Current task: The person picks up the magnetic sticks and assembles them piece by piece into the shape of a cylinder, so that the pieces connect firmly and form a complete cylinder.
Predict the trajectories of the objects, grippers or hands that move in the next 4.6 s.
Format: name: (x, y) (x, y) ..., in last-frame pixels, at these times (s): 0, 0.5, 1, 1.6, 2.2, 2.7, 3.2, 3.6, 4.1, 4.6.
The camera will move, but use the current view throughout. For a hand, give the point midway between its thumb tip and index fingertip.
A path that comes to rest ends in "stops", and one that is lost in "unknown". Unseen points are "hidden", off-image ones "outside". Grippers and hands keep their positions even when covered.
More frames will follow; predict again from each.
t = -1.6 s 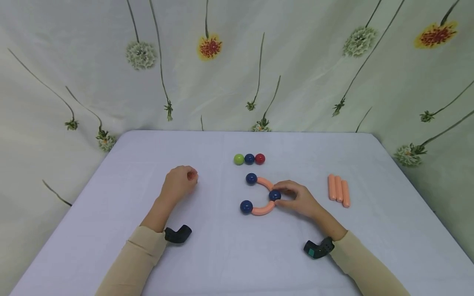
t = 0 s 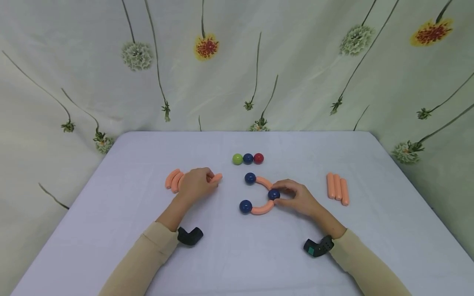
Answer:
curved peach magnetic stick: (213, 180) (231, 182) (236, 184) (238, 188) (240, 192) (239, 196) stops
left hand: (207, 181) (223, 182) (228, 183) (231, 184) (232, 190) (231, 195) (231, 192) (233, 183) stops
right hand: (263, 194) (263, 194) (263, 194) (263, 194) (262, 195) (263, 194) (263, 194) (263, 194) (273, 184) (299, 175)

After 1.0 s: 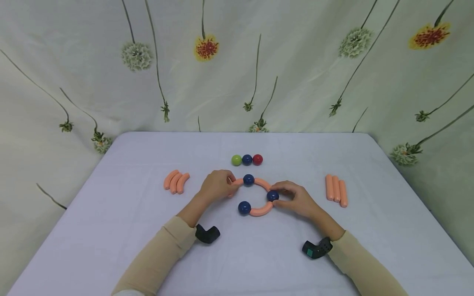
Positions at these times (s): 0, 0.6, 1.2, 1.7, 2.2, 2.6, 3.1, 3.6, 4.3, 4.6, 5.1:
curved peach magnetic stick: (235, 185) (237, 189) (239, 193) (238, 197) (238, 201) stops
left hand: (227, 184) (230, 185) (231, 191) (230, 196) (230, 193) (232, 184) stops
right hand: (262, 196) (262, 196) (261, 196) (262, 195) (262, 195) (262, 195) (272, 185) (298, 177) (334, 177) (335, 185) (334, 187)

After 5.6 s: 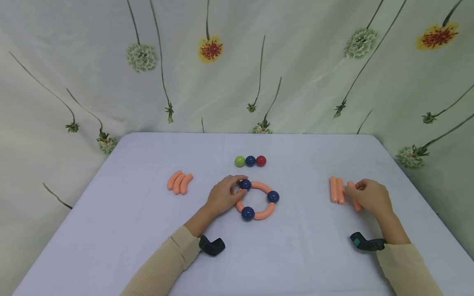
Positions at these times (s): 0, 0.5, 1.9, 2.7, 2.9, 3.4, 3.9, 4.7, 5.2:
magnetic ring assembly of blue balls and curved sticks: (265, 214) hidden (264, 215) (262, 216) (260, 217) (247, 216) (265, 214) stops
curved peach magnetic stick: (239, 202) hidden (239, 203) (240, 204) (239, 204) (239, 203) (239, 204) (240, 198) (244, 194)
straight peach magnetic stick: (354, 197) (341, 196) (274, 197) (250, 199) stops
right hand: (341, 189) (326, 183) (266, 191) (241, 196) (239, 198) (239, 206) (257, 193) (258, 195) (261, 198)

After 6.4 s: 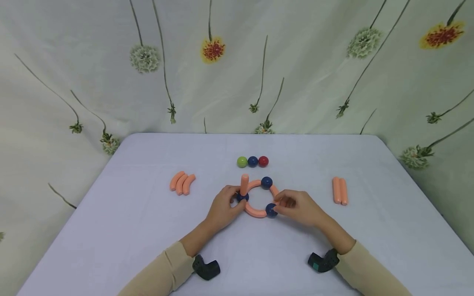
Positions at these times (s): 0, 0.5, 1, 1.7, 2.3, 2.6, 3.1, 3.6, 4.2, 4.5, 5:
straight peach magnetic stick: (344, 192) (344, 192) (344, 192) (343, 192) (347, 192) (348, 192) (339, 186) (316, 191) (291, 199) (282, 196) (276, 194)
right hand: (265, 205) (284, 191) (309, 182) (335, 180) (335, 184) (335, 184) (328, 176) (305, 182) (283, 192) (274, 190) (268, 191)

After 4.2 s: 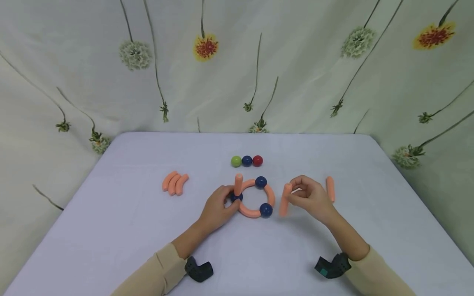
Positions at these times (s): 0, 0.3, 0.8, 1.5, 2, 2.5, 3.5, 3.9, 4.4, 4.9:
magnetic ring assembly of blue balls and curved sticks: (249, 213) (249, 213) (248, 213) (249, 213) (248, 213) (249, 213) (243, 210) (244, 206) (242, 201) (247, 209)
curved peach magnetic stick: (248, 183) (248, 183) (248, 183) (247, 184) (247, 183) (248, 183) (259, 188) (264, 187) stops
straight peach magnetic stick: (238, 184) (238, 184) (238, 184) (238, 185) (238, 184) (238, 185) (245, 177) (250, 174) (250, 174) (254, 169)
straight peach magnetic stick: (285, 200) (276, 196) (270, 195) (269, 195) (268, 196) (269, 197) (256, 207) (254, 203) (252, 203) (248, 197)
left hand: (230, 194) (230, 194) (230, 194) (229, 194) (230, 194) (229, 194) (233, 199) (244, 214) (244, 214) (239, 207)
right hand: (277, 192) (268, 190) (262, 191) (262, 192) (260, 194) (256, 209) (246, 219) (242, 213) (242, 213) (248, 207)

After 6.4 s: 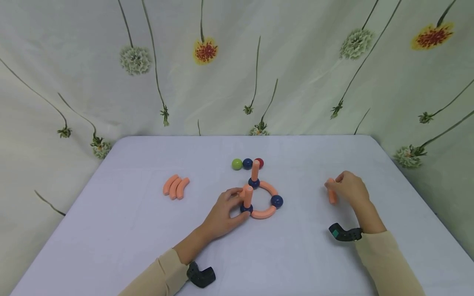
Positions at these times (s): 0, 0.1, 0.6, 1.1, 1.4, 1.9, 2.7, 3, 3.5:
straight peach magnetic stick: (248, 197) (247, 196) (242, 191) stops
straight peach magnetic stick: (332, 191) (332, 191) (326, 187) (310, 183) (296, 186) (280, 189) (278, 190) stops
right hand: (323, 184) (322, 186) (314, 182) (300, 177) (286, 181) (271, 187) (262, 199) (262, 201) (260, 202)

